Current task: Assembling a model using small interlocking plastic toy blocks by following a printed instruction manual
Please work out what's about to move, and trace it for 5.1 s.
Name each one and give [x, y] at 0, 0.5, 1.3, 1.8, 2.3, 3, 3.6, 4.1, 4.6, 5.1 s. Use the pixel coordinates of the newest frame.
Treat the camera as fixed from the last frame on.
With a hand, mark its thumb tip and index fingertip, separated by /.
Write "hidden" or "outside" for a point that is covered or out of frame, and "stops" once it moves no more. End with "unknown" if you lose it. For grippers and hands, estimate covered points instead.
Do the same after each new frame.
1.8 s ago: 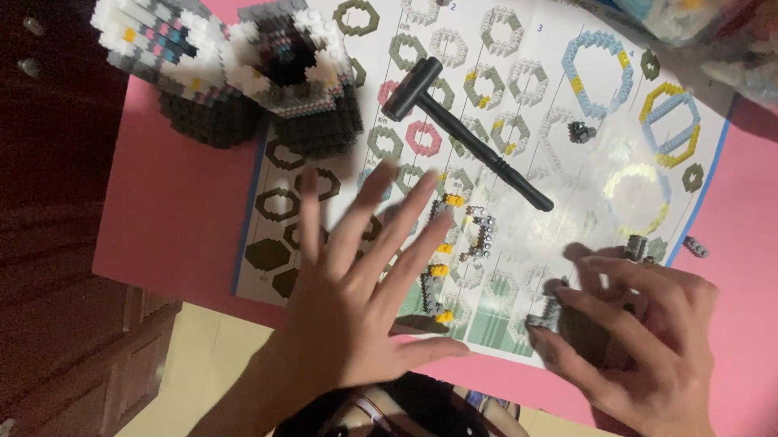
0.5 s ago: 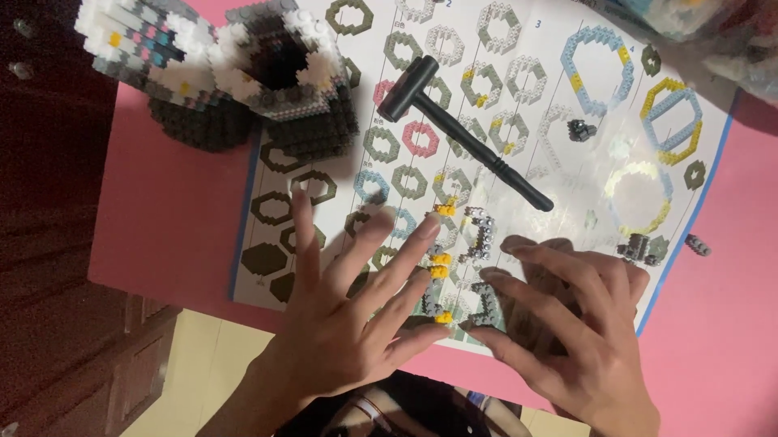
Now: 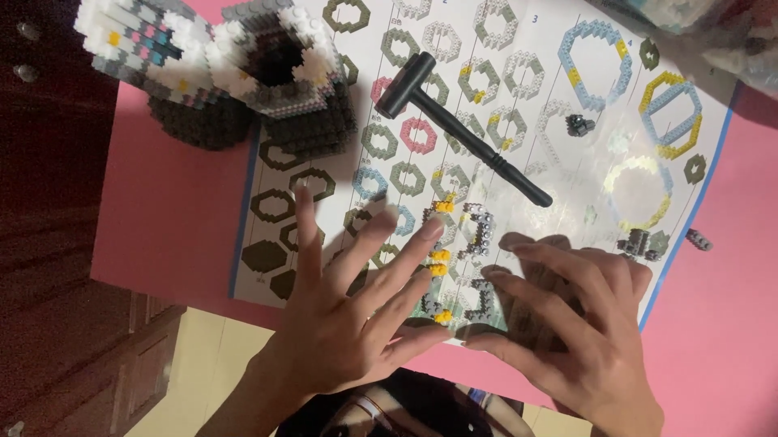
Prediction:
curved gray block assembly: [483, 301] [512, 321] [549, 339] [571, 340] [552, 356] [529, 322] [529, 350] [526, 357] [517, 367] [511, 365]
tiny gray block: hidden hidden [637, 286] [637, 286] [637, 286] [641, 269] [564, 346] [545, 359] [532, 371] [531, 363]
left hand: [452, 336]/[418, 281] [470, 357]/[436, 305] [552, 366]/[548, 301] [542, 353]/[545, 337] [544, 365]/[532, 359] [521, 321]/[545, 321] [524, 361]/[540, 344] [520, 360]/[542, 355] [509, 367]/[532, 370] [506, 364]/[536, 369]
right hand: [473, 346]/[498, 279] [486, 343]/[542, 304] [573, 348]/[575, 343] [598, 366]/[598, 335] [571, 354]/[562, 348] [624, 291]/[659, 287] [577, 356]/[598, 340] [538, 380]/[564, 342] [529, 388]/[554, 347] [529, 369]/[554, 343]

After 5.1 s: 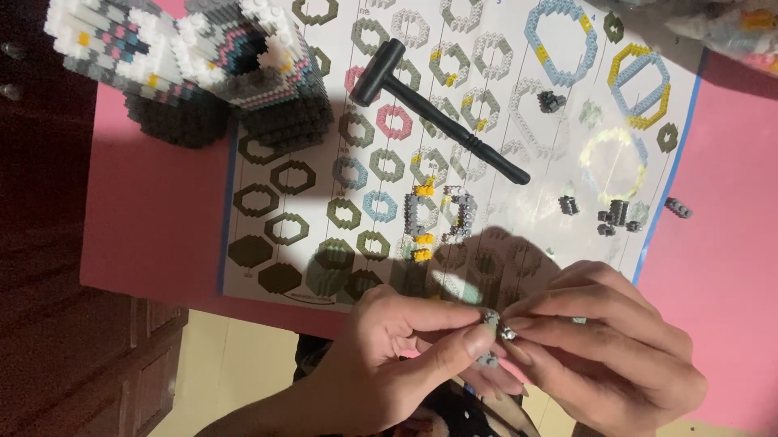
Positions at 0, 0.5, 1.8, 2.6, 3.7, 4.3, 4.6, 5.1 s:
curved gray block assembly: [489, 336] [487, 346] [491, 350] [488, 339] [520, 325] [573, 140] [553, 164] [548, 188]
tiny gray block: [508, 333] [503, 333] [507, 355] [501, 345] hidden [596, 156] [579, 165] [558, 192]
left hand: [483, 334]/[516, 340] [473, 333]/[512, 349] [482, 371]/[516, 369] [472, 357]/[507, 354] [516, 333]/[532, 309] [584, 144]/[602, 143] [549, 190]/[572, 139] [544, 213]/[579, 160]
right hand: [508, 340]/[529, 312] [506, 343]/[525, 313] [509, 363]/[524, 337] [508, 357]/[512, 332] [530, 344]/[540, 300] [610, 183]/[603, 165] [597, 183]/[583, 167] [575, 205]/[569, 188]

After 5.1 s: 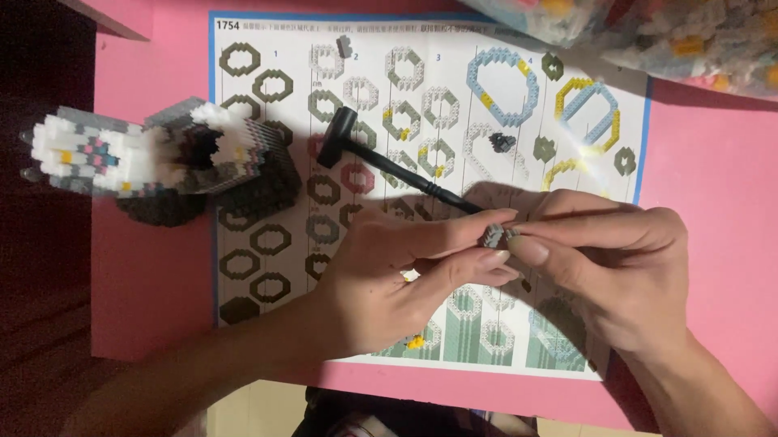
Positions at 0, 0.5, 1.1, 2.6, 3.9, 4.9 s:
curved gray block assembly: [494, 235] [489, 232] [490, 233] [489, 232] [495, 248] [497, 255]
left hand: [487, 265]/[509, 214] [484, 260]/[502, 215] [483, 264]/[500, 209] [489, 262]/[495, 215] [485, 263]/[492, 256] [473, 239]/[483, 223]
right hand: [529, 245]/[520, 229] [528, 240]/[518, 233] [527, 236]/[514, 235] [524, 230]/[511, 227] [514, 239]/[505, 232] [517, 268]/[528, 220]

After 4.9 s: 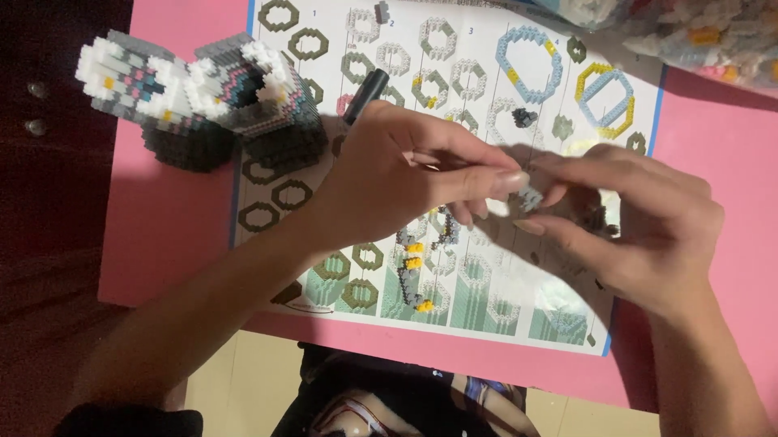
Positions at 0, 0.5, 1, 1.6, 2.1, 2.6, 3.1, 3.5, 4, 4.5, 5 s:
curved gray block assembly: [528, 198] [514, 178] [473, 118] hidden hidden hidden hidden hidden hidden [747, 352] [654, 272]
clear bag of yellow, blue and mixed blocks: [717, 39] [717, 39] [717, 39] [707, 16] [723, 62] [712, 64] [738, 68] outside outside outside outside
left hand: [508, 180]/[515, 170] [522, 207]/[531, 176] [485, 136]/[494, 136] [642, 149]/[633, 129] outside outside outside outside outside outside [660, 298]/[678, 250]
right hand: [539, 221]/[555, 173] [522, 207]/[522, 199] outside outside outside outside outside outside outside outside outside

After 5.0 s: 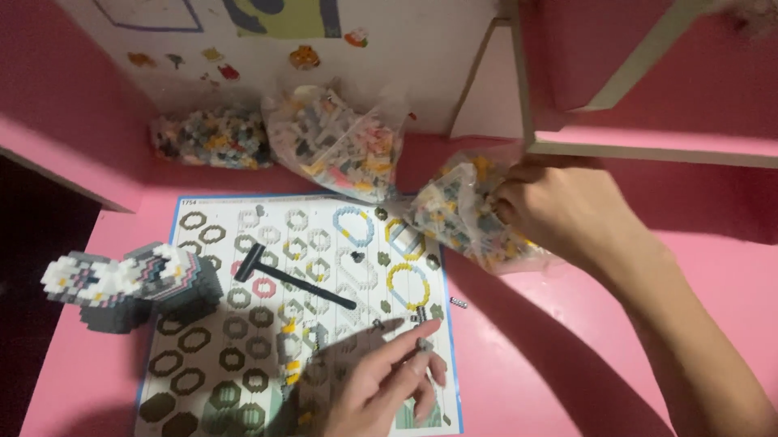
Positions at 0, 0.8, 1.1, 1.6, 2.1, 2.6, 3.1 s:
curved gray block assembly: [423, 346] [266, 360] [260, 369] [321, 378] [334, 375] [333, 353] [325, 353]
clear bag of yellow, blue and mixed blocks: [477, 212] [385, 229] stops
tiny white block: hidden [354, 350] [333, 349] [379, 355] [347, 366] [350, 361] [362, 355]
left hand: [423, 363]/[441, 328] [267, 369]/[281, 353] [260, 374]/[271, 358] [316, 392]/[335, 378] [329, 388]/[346, 383] [330, 370]/[341, 379] [323, 370]/[325, 361]
right hand: [510, 198]/[518, 196] [381, 362]/[369, 342] [355, 356]/[344, 330] [375, 380]/[372, 362] [367, 366]/[360, 355] [364, 364]/[358, 351] [379, 353]/[371, 344]

